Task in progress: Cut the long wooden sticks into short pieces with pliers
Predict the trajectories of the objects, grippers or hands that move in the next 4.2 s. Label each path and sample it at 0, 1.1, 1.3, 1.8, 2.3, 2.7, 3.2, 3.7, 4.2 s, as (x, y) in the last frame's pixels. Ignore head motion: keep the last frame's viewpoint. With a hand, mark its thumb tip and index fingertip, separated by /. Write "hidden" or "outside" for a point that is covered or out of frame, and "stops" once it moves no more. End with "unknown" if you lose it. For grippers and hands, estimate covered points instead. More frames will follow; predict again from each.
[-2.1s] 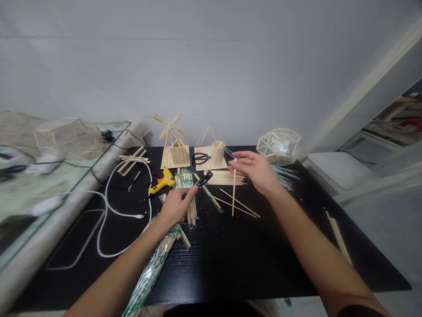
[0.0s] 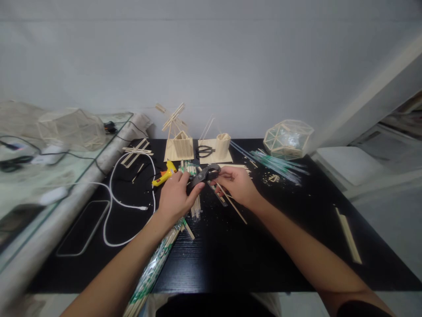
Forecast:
black pliers: (203, 176) (204, 176) (203, 177) (199, 173) (194, 172) (198, 175) (194, 173) stops
long wooden stick: (231, 202) (232, 203) (232, 202) (233, 200) (213, 194) (207, 191) (204, 188) stops
left hand: (201, 183)/(192, 180) (201, 183)/(191, 185) (201, 183)/(192, 184) (193, 173)/(193, 199) (205, 184)/(205, 192) (210, 191)/(206, 198) (206, 187)/(205, 194) stops
right hand: (209, 177)/(212, 180) (210, 177)/(213, 179) (210, 177)/(213, 180) (210, 177)/(209, 174) (220, 166)/(225, 164) (225, 161)/(228, 160) (228, 161)/(224, 160) (234, 169)/(228, 164) (235, 169)/(230, 164)

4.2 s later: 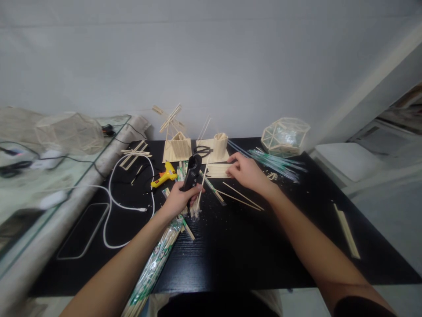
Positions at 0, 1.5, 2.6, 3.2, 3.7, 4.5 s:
black pliers: (192, 173) (202, 182) (191, 177) (191, 176) (186, 173) (188, 174)
long wooden stick: (202, 187) (210, 188) (206, 186) (206, 185) (206, 185) (225, 180)
left hand: (204, 185)/(203, 192) (209, 193)/(206, 195) (205, 189)/(199, 185) (205, 188)/(200, 184) (203, 185)/(196, 182) (200, 183)/(196, 181)
right hand: (233, 168)/(227, 164) (210, 178)/(211, 171) (208, 182)/(203, 170) (205, 183)/(207, 164) (206, 179)/(210, 171) (235, 182)/(232, 182)

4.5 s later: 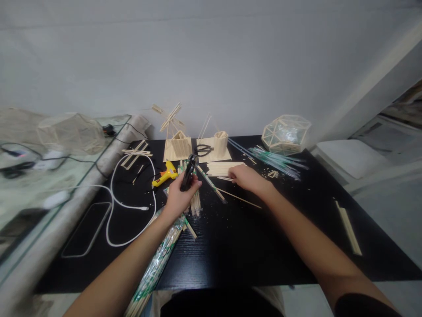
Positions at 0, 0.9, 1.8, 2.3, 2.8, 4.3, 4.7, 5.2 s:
black pliers: (189, 173) (197, 172) (202, 174) stops
long wooden stick: (226, 179) (224, 170) (223, 176) stops
left hand: (200, 182)/(196, 180) (199, 180)/(194, 176) (202, 183)/(196, 181) (199, 182)/(196, 184) (200, 180)/(193, 188) (200, 182)/(193, 182) (200, 181)/(191, 187) (200, 182)/(192, 182)
right hand: (236, 180)/(232, 180) (214, 167)/(209, 168) (212, 173)/(219, 183) (210, 173)/(216, 183) (210, 173)/(208, 180) (213, 172)/(216, 184) stops

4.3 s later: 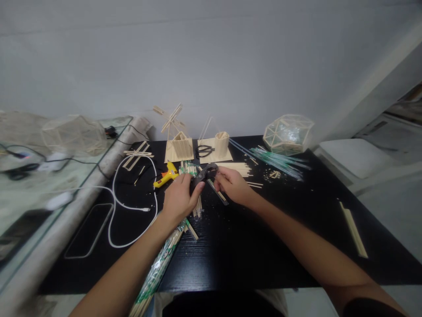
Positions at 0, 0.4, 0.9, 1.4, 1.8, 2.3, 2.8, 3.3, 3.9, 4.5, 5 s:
black pliers: (204, 174) (204, 174) (205, 175) (203, 176) (193, 171) (196, 170) (197, 171) (198, 172) (199, 172) (198, 172) (190, 171)
long wooden stick: (224, 179) (224, 179) (224, 179) (223, 180) hidden hidden hidden hidden hidden hidden (225, 204)
long wooden stick: (248, 182) (248, 182) (248, 182) (248, 182) (248, 182) (246, 183) (245, 183) (247, 184) (247, 183) (228, 189) (229, 204)
left hand: (201, 183)/(194, 183) (201, 182)/(193, 188) (202, 183)/(194, 183) (201, 181)/(195, 193) (187, 171)/(193, 192) (191, 174)/(195, 191) (192, 174)/(197, 191) (193, 175)/(197, 191) (194, 176)/(197, 190) (199, 179)/(200, 186) (202, 183)/(200, 184)
right hand: (214, 173)/(217, 185) (214, 174)/(216, 184) (213, 175)/(215, 183) (211, 175)/(211, 182) (223, 170)/(220, 171) (229, 180)/(229, 181) (231, 179)/(230, 180) (236, 177)/(232, 177) (236, 176)/(233, 179) (219, 183)/(218, 186) (206, 191)/(210, 193)

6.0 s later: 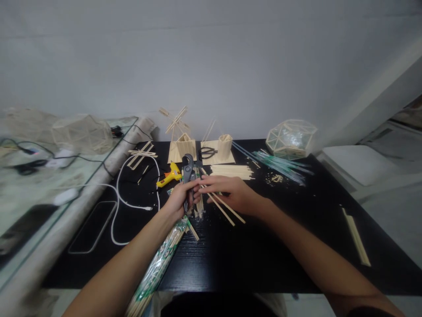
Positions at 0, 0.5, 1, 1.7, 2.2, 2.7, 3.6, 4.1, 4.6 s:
black pliers: (188, 176) (183, 162) (195, 165) (199, 173) (200, 175) (192, 172) (198, 180) (195, 175) (201, 171)
long wooden stick: (218, 205) (215, 183) (211, 190) (211, 191) (212, 192) (211, 191) (212, 195) (216, 195) hidden
long wooden stick: (226, 204) (217, 184) (213, 189) (212, 191) (212, 191) (213, 191) (213, 195) (218, 195) (251, 192)
left hand: (201, 179)/(198, 186) (201, 175)/(197, 176) (210, 179)/(204, 176) (212, 183)/(208, 183) (212, 185)/(207, 185) (183, 181)/(186, 166) (183, 185)/(186, 176) (179, 178)/(181, 171) (193, 168)/(199, 184)
right hand: (210, 198)/(199, 196) (209, 190)/(210, 190) (206, 196)/(212, 197) (206, 200)/(211, 201) (208, 191)/(208, 195) (207, 190)/(206, 194) (207, 191)/(208, 195) (209, 189)/(210, 192) (236, 182)/(237, 184)

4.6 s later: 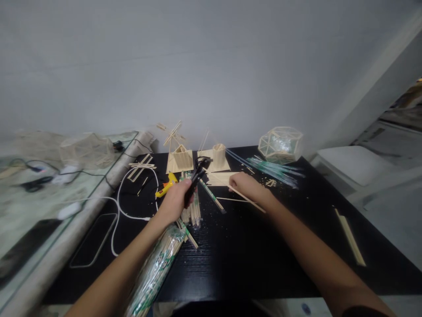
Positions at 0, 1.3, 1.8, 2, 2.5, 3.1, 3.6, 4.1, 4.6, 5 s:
black pliers: (196, 180) (202, 186) (206, 197) (207, 197) (205, 196) (200, 185) stops
long wooden stick: (247, 198) (232, 192) (233, 216) (237, 220) (236, 220) (231, 192) (230, 193) (230, 194) (231, 193) (225, 202)
left hand: (188, 178)/(195, 193) (197, 191)/(193, 201) (202, 200)/(202, 199) (203, 201)/(201, 202) (202, 200)/(198, 205) (195, 192)/(192, 196) (195, 192)/(192, 196) (195, 194)/(193, 193) (194, 193)/(193, 194) (196, 191)/(192, 201)
right hand: (232, 189)/(233, 191) (207, 184)/(212, 187) (210, 181)/(212, 193) (210, 189)/(216, 193) (210, 178)/(207, 191) (207, 186)/(210, 184) (206, 186)/(208, 186) (205, 185)/(209, 192) stops

